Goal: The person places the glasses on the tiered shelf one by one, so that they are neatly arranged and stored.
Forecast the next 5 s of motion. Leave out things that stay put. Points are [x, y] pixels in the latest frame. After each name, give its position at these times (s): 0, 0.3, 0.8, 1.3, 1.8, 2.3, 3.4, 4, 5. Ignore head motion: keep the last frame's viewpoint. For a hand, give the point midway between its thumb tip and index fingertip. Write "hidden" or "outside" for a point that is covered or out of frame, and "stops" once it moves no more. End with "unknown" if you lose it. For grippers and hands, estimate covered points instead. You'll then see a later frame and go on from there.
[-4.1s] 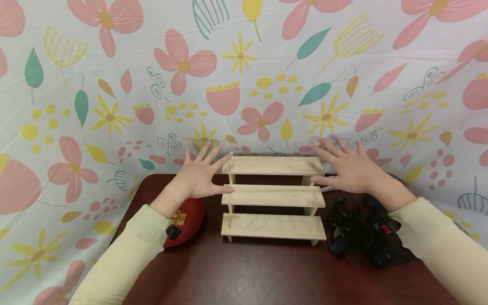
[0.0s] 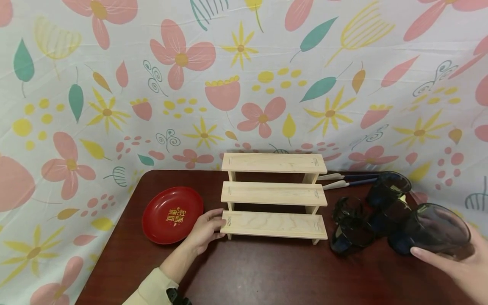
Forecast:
tall blue-gray glass: [431, 231] [421, 208] [373, 173] [316, 151] [274, 145] [253, 143] stops
right hand: [429, 226] [425, 202] [374, 172] [321, 149] [280, 143] [259, 141] [272, 138] [319, 145] [406, 192]

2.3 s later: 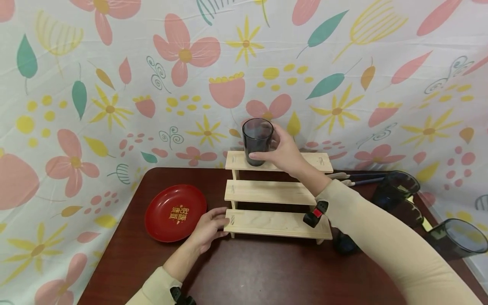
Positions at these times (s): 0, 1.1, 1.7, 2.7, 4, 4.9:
right hand: [264, 139] [277, 137] [326, 144] [415, 193] [404, 214] [414, 211]

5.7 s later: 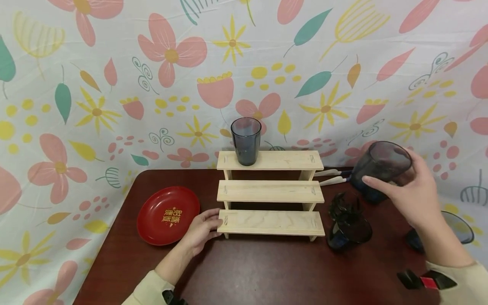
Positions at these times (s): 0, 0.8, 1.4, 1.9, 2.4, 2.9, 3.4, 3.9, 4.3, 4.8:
tall blue-gray glass: [380, 168] [318, 140] [301, 141] stops
right hand: [388, 163] [325, 133] [308, 133] [313, 132] [331, 140] [351, 170] [359, 202] [360, 219] [357, 226] [357, 229]

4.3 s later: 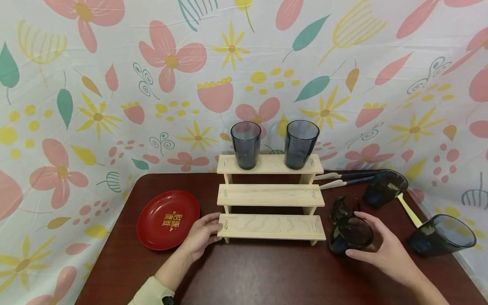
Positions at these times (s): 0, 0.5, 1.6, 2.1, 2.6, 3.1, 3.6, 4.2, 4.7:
smoky gray glass: [351, 236] [351, 236] [356, 233] [342, 217] [312, 200] [278, 186] [257, 182] [248, 180] [248, 180]
right hand: [358, 229] [358, 233] [362, 229] [347, 214] [318, 197] [286, 182] [264, 177] [255, 177] [264, 181]

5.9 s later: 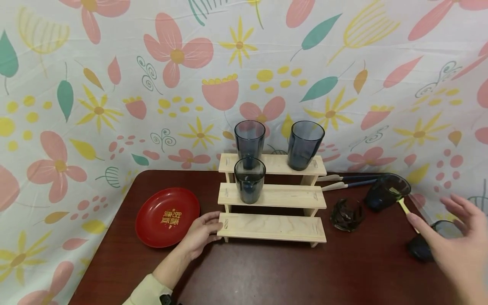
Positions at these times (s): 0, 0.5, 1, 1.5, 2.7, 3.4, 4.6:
smoky gray glass: [436, 240] [436, 240] [444, 242] [444, 242] [417, 207] [348, 188] [305, 181]
right hand: [443, 203] [467, 225] [462, 233] [455, 238] [422, 203] [356, 187] [312, 177]

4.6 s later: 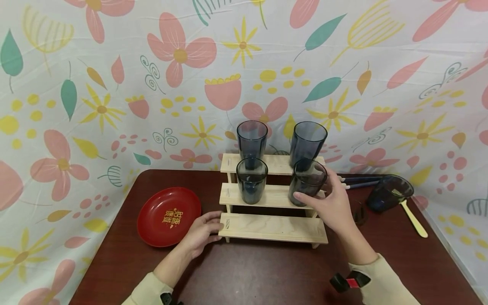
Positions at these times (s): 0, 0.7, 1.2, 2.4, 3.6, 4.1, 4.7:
short faceted dark glass: [358, 215] [358, 215] [358, 215] [352, 216] [353, 224] [324, 230] [276, 227]
right hand: [315, 177] [327, 182] [347, 191] [357, 211] [357, 220] [326, 228] [278, 226]

